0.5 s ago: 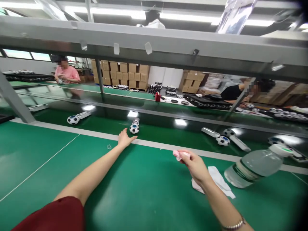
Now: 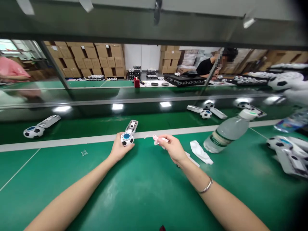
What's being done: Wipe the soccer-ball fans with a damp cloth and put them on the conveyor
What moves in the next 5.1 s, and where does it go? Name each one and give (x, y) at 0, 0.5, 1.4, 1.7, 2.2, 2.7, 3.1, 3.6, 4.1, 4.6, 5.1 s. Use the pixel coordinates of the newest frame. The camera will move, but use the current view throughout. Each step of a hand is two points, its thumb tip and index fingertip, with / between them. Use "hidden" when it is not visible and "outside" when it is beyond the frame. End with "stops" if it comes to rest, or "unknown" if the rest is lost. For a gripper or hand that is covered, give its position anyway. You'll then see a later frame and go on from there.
small white cloth: (157, 139) (146, 158) (145, 157) (153, 146) (161, 143) (159, 142) (148, 153) (146, 154) (149, 154) (145, 156) (170, 138)
soccer-ball handheld fan: (128, 135) (147, 153) (148, 154) (143, 145) (130, 118) stops
soccer-ball handheld fan: (39, 128) (39, 128) (39, 128) (39, 128) (39, 128) (99, 129) (141, 156) (143, 158) (143, 158) (145, 157) (130, 136)
left hand: (132, 143)/(125, 134) (145, 164)/(141, 150) (145, 165)/(141, 150) (144, 155)/(138, 141) (110, 118)/(96, 110) (103, 136)/(92, 127) (142, 167)/(137, 151) (143, 167)/(139, 153) (142, 167)/(139, 152) (143, 167)/(139, 153) (131, 143)/(122, 132)
right hand: (158, 140)/(157, 139) (145, 160)/(142, 158) (144, 158)/(142, 154) (153, 147)/(151, 145) (159, 141)/(158, 141) (158, 140)/(157, 139) (150, 154)/(147, 149) (143, 156)/(141, 153) (149, 154)/(146, 150) (143, 158)/(140, 156) (170, 132)/(167, 130)

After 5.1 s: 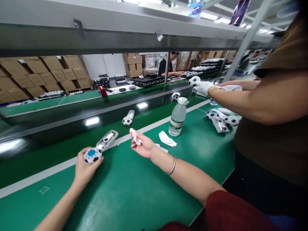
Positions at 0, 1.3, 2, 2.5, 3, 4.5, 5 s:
small white cloth: (135, 137) (128, 150) (112, 183) (118, 164) (115, 178) (129, 149) (130, 148)
soccer-ball handheld fan: (98, 150) (126, 118) stops
soccer-ball handheld fan: hidden (10, 169) (93, 190) (99, 185) (102, 180) (86, 138) (93, 136)
left hand: (102, 156)/(90, 148) (39, 166)/(25, 167) (119, 188)/(111, 172) (119, 190)/(112, 173) (119, 189)/(112, 173) (96, 142)/(85, 138) unknown
right hand: (133, 132)/(132, 131) (126, 146)/(126, 145) (111, 185)/(106, 184) (116, 166)/(113, 164) (116, 183)/(113, 182) (128, 144)/(126, 144) (129, 143)/(128, 144)

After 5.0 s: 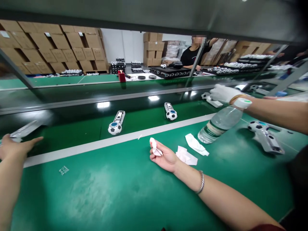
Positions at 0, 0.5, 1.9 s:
small white cloth: (155, 147) (152, 150) (130, 200)
soccer-ball handheld fan: (16, 148) (41, 137) (135, 200)
right hand: (155, 142)/(152, 141) (153, 146)/(149, 144) (131, 201)/(125, 197)

